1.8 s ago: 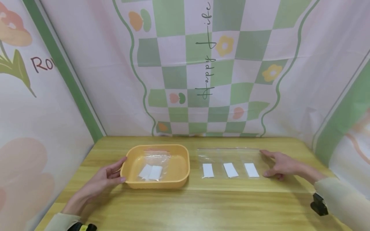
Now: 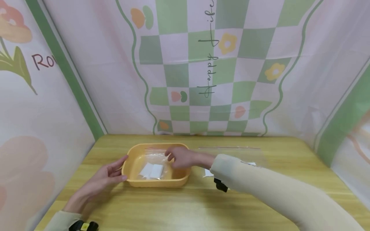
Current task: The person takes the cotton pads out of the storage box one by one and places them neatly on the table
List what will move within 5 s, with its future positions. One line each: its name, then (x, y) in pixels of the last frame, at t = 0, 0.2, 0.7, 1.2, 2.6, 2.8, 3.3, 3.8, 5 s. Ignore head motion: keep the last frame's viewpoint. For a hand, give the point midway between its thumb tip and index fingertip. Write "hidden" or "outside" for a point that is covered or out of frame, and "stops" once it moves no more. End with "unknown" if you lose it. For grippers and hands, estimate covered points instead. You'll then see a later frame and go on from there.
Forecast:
clear zip bag with white cotton pad: (157, 166) (157, 166) (156, 166) (154, 166) (147, 164) (147, 163) (154, 161) (166, 151) (212, 189)
right hand: (178, 161) (177, 161) (173, 158) (172, 160) (157, 158) (158, 157) (163, 153) (176, 142) (227, 178)

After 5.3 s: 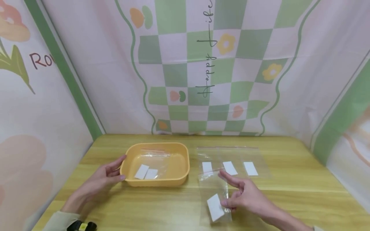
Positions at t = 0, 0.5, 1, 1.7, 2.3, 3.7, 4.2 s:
clear zip bag with white cotton pad: (214, 198) (216, 205) stops
right hand: (229, 186) (230, 193) (231, 195) (233, 197) (231, 204) (209, 163) (179, 156)

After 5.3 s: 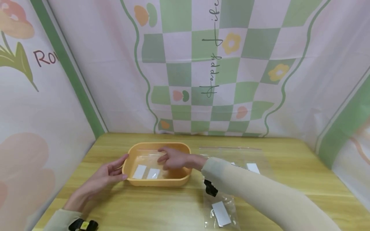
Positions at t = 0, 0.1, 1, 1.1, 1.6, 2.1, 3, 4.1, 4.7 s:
clear zip bag with white cotton pad: (144, 166) (143, 166) (143, 164) (143, 164) (144, 163) (146, 162) (162, 153) (224, 185) (244, 204)
right hand: (168, 161) (164, 160) (156, 162) (157, 162) (159, 160) (159, 159) (175, 146) (240, 177) (260, 195)

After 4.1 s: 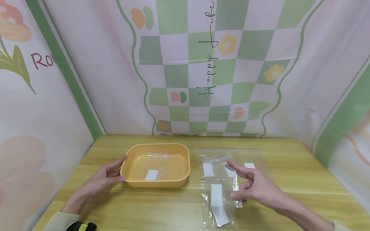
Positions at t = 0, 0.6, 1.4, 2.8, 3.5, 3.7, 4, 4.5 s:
clear zip bag with white cotton pad: (221, 184) (242, 204) (246, 207) stops
right hand: (237, 176) (257, 194) (260, 199) (259, 189) (182, 160) (174, 164) (172, 169) (175, 175)

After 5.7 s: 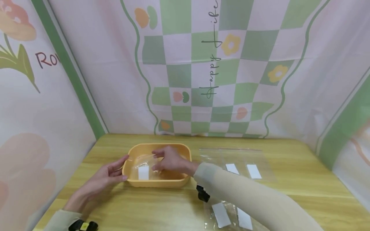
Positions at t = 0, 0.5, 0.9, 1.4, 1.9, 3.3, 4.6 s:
clear zip bag with white cotton pad: (145, 167) (148, 166) (153, 164) (163, 157) (182, 158) (267, 204) (277, 210)
right hand: (159, 160) (161, 160) (163, 156) (172, 144) (195, 145) (286, 189) (295, 204)

